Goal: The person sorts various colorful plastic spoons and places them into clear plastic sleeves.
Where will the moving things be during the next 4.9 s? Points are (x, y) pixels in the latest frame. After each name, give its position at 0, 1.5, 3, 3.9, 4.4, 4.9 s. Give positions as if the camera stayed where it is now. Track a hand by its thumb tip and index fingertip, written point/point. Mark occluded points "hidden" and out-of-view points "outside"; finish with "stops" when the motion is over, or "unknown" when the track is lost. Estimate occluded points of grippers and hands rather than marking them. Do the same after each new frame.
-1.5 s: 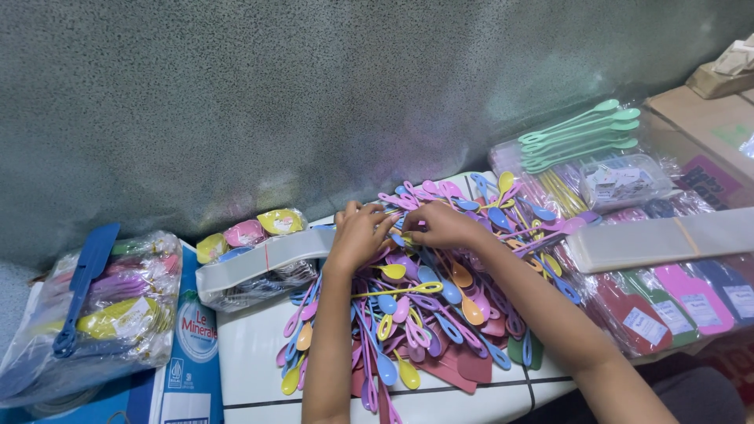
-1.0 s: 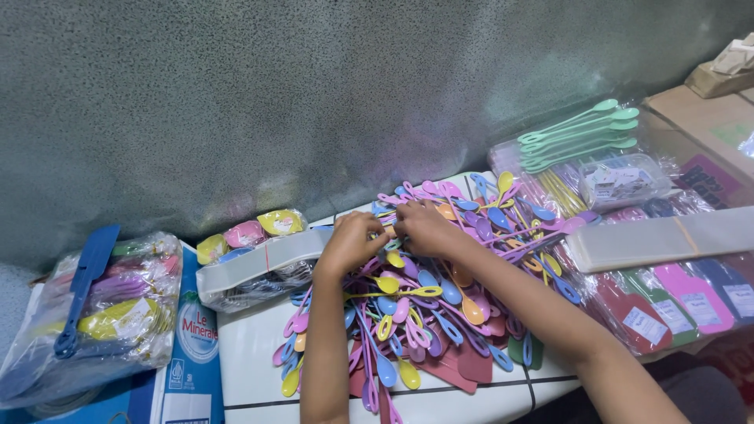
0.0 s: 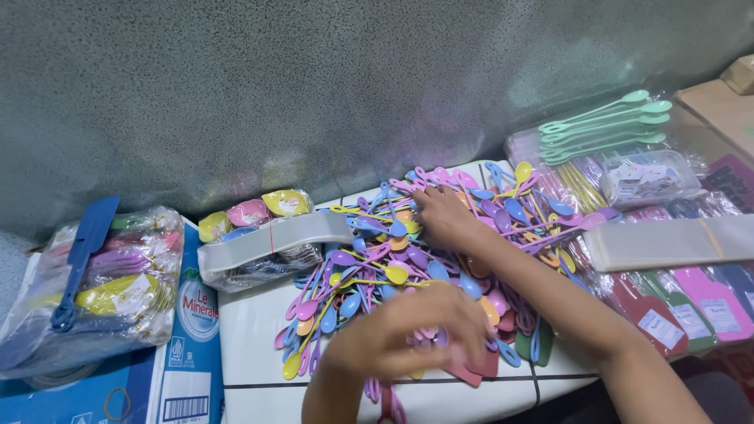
mint green long plastic spoon: hidden (410, 196) (454, 225) (444, 202) (434, 175) (406, 159)
left hand: (455, 342)/(472, 335) (421, 224)/(422, 194) (419, 241)/(424, 238) (416, 225)/(413, 209) (426, 217)/(412, 205) (407, 213)/(394, 195)
right hand: (423, 227)/(423, 222) (412, 205)/(413, 201) (457, 260)/(458, 254) (444, 238)/(451, 234) (426, 222)/(436, 226) (421, 215)/(428, 213)

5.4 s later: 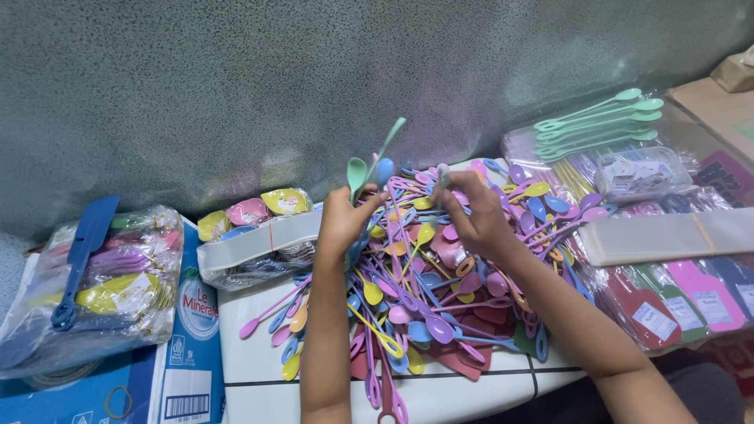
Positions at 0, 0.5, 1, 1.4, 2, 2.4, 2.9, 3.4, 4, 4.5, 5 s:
mint green long plastic spoon: (376, 159) (384, 184) (371, 183) (280, 182) (274, 188) (301, 179) (358, 182) (429, 208) (392, 194) (288, 180) (226, 188)
mint green long plastic spoon: (442, 179) (444, 271) (449, 267) (469, 294) (443, 238) (451, 287) (468, 274) (451, 217) (444, 178) (320, 162) (273, 166)
mint green long plastic spoon: hidden (385, 322) (385, 322) (385, 322) (388, 329) (390, 332) (413, 305) (437, 226) (416, 207) (346, 196) (310, 197)
pink long plastic spoon: hidden hidden hidden hidden hidden (391, 405) (391, 405) (391, 405) (391, 405) outside (445, 290)
pile of colorful plastic spoons: (429, 271) (432, 266) (431, 265) (430, 264) (428, 272) (428, 266) (432, 268) (437, 277) (437, 277) (437, 277) (441, 260)
left hand: (386, 195)/(378, 190) (355, 213)/(365, 217) (356, 206)/(365, 209) (294, 200)/(313, 197) (289, 205)/(310, 202) (309, 198)/(327, 200) (351, 202)/(364, 204) (425, 219)/(438, 219) (444, 216)/(435, 207) (342, 168)/(355, 187) (288, 165)/(310, 181)
right hand: (438, 197)/(434, 190) (404, 319)/(385, 309) (413, 293)/(406, 282) (441, 317)/(416, 309) (415, 240)/(411, 233) (417, 323)/(417, 319) (433, 305)/(425, 291) (448, 230)/(443, 220) (437, 179)/(422, 184) outside (417, 331)/(410, 322)

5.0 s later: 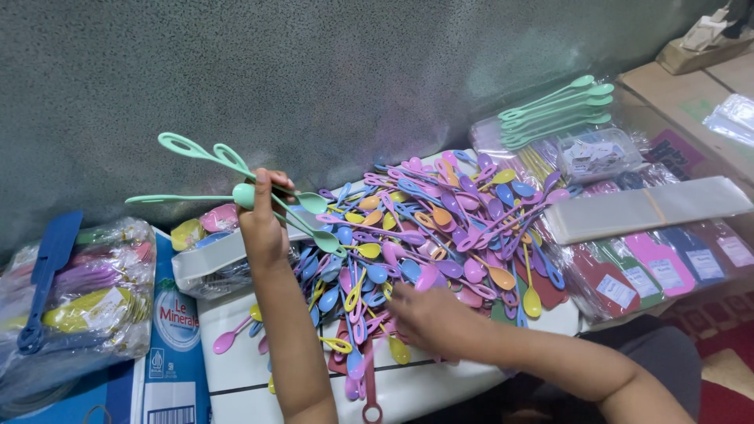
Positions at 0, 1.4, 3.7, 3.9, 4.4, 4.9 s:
mint green long plastic spoon: (194, 198) (179, 202) (274, 179) (357, 190) (428, 224) (413, 236)
mint green long plastic spoon: (242, 172) (231, 176) (280, 146) (367, 164) (424, 212) (407, 241)
mint green long plastic spoon: (278, 200) (267, 206) (287, 177) (355, 186) (405, 222) (392, 243)
pile of colorful plastic spoons: (415, 253) (404, 261) (423, 261) (423, 261) (425, 263) (413, 268)
left hand: (257, 170)/(281, 184) (250, 174)/(271, 188) (305, 186)/(308, 197) (363, 206)/(356, 214) (397, 240)/(403, 222) (396, 248)/(398, 217)
right hand: (401, 325)/(393, 317) (417, 192)/(418, 177) outside (493, 396)/(495, 393) (501, 212)/(496, 209) (427, 227)/(426, 210)

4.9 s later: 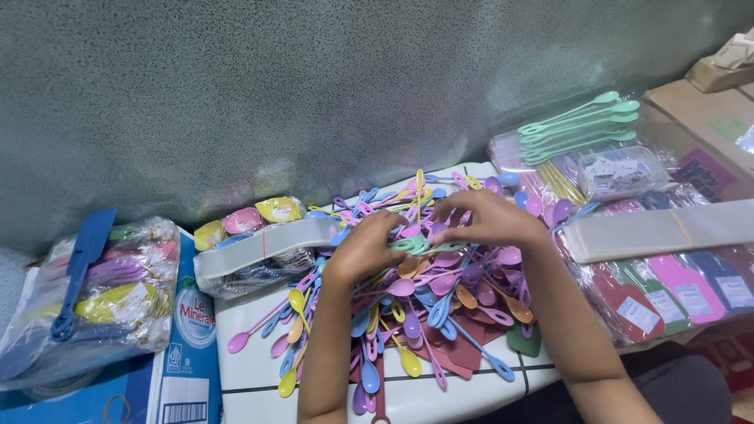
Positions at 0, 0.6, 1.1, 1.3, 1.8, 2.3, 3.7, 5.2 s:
mint green long plastic spoon: (418, 245) (412, 244) (394, 204) (401, 194) (409, 194) (423, 192) (406, 193) (365, 198)
mint green long plastic spoon: (412, 250) (398, 263) stops
mint green long plastic spoon: (398, 251) (376, 279) stops
left hand: (401, 256)/(405, 226) (341, 184)/(335, 202) (334, 186)/(326, 190) (314, 183)/(323, 208) (337, 192)/(356, 214) (368, 204)/(375, 229) (354, 196)/(362, 214) (371, 196)/(293, 171)
right hand: (432, 237)/(432, 220) (412, 245)/(395, 226) (442, 195)/(451, 192) (458, 185)/(465, 185) (472, 187)/(477, 187) (481, 179)/(493, 164) (468, 180)/(471, 176) (434, 208)/(438, 207)

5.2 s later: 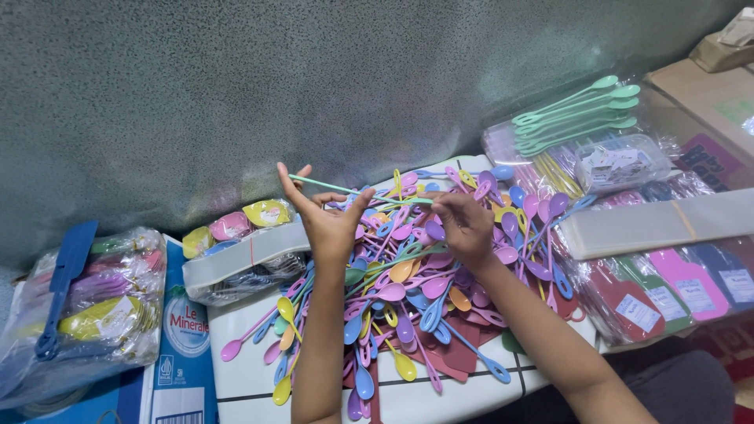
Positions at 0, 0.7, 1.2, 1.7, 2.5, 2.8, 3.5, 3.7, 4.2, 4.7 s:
mint green long plastic spoon: (359, 193) (374, 194) (382, 180) (392, 180) (421, 186) (417, 191) (412, 186) (432, 188) (390, 180) (348, 188)
left hand: (366, 191)/(284, 168) (299, 181)/(308, 176) (310, 184)/(321, 167) (321, 186)/(334, 176) (369, 197)/(375, 201) (366, 197)/(371, 200) (375, 207)/(371, 196) (399, 223)/(396, 210) (353, 191)/(341, 182) (355, 184)/(271, 165)
right hand: (432, 202)/(436, 200) (444, 196)/(446, 195) (453, 186)/(454, 180) (460, 182)/(461, 171) (440, 185)/(478, 157) (454, 176)/(482, 155) (481, 168)/(479, 159) (459, 172)/(488, 149) (463, 180)/(459, 173) (404, 224)/(406, 223)

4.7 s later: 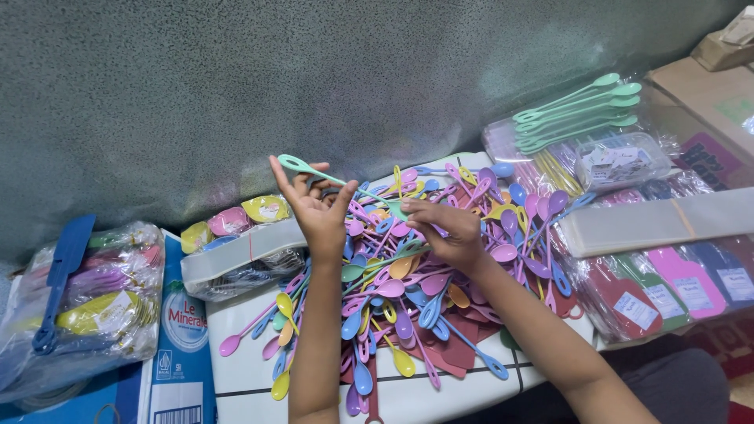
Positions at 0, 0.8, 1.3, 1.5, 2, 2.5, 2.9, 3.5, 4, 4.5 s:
mint green long plastic spoon: (348, 185) (379, 196) (392, 201) (391, 197) (404, 182) (422, 205) (421, 232) (443, 197) (414, 195) (415, 198)
left hand: (354, 181)/(270, 161) (347, 201)/(336, 194) (366, 208)/(359, 201) (366, 203)/(355, 196) (375, 194)/(358, 197) (397, 220)/(390, 214) (363, 227)/(389, 235) (419, 216)/(430, 208) (346, 190)/(355, 201) (322, 234)/(316, 206)
right hand: (404, 222)/(406, 221) (439, 186)/(439, 177) (430, 195)/(434, 180) (432, 193)/(438, 180) (441, 192)/(450, 185) (444, 204)/(449, 187) (444, 225)/(452, 213) (451, 182)/(456, 167) (431, 190)/(428, 193) (428, 195)/(429, 200)

